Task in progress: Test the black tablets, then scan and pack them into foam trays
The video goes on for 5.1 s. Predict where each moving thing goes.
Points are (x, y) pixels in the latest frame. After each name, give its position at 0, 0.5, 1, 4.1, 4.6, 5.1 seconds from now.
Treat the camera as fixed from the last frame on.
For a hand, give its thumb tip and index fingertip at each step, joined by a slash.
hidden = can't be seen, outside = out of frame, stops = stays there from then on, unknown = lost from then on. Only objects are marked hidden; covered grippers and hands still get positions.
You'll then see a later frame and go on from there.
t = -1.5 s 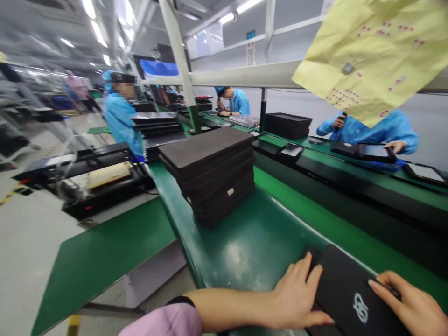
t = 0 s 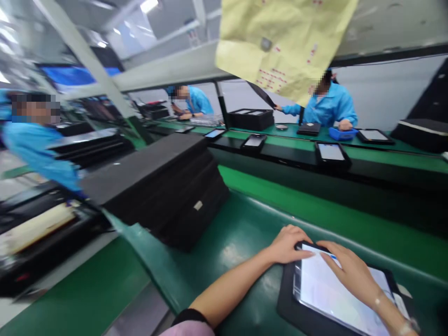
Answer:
black tablet: (343, 291) (317, 266) (341, 292) (357, 315) (400, 304) (402, 308)
left hand: (313, 257)/(312, 246) (310, 256)/(304, 246) (308, 248)/(304, 244) unknown

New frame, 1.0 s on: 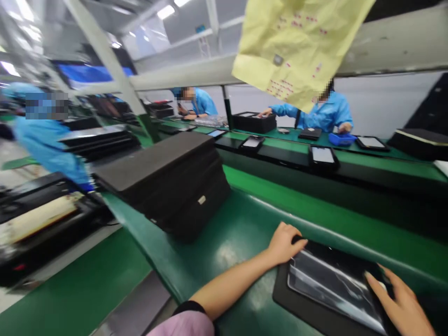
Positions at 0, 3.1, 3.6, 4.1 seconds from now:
black tablet: (336, 285) (348, 295) (383, 279) (385, 284)

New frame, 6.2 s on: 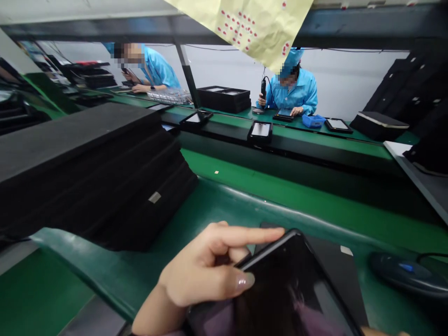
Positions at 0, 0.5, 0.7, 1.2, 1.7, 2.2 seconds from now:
black tablet: (280, 294) (289, 299) (289, 297) (318, 261) (306, 261) (303, 260)
handheld barcode scanner: (414, 278) (414, 278) (414, 278) (414, 278) (421, 300) (414, 304)
left hand: (257, 285)/(283, 238) (258, 304)/(281, 253) (258, 304)/(285, 251) (297, 234)/(292, 221) (282, 240)/(278, 227) (283, 239)/(278, 227)

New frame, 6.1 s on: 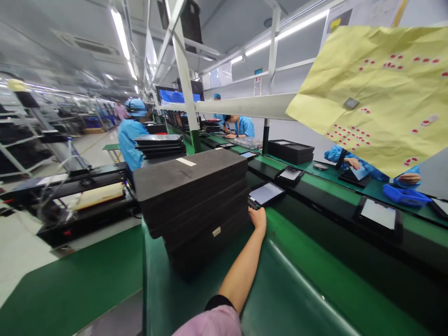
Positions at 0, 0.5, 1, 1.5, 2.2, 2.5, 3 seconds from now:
black tablet: hidden (289, 213) (316, 278) outside outside stops
black foam pad: hidden (285, 226) (318, 314) outside stops

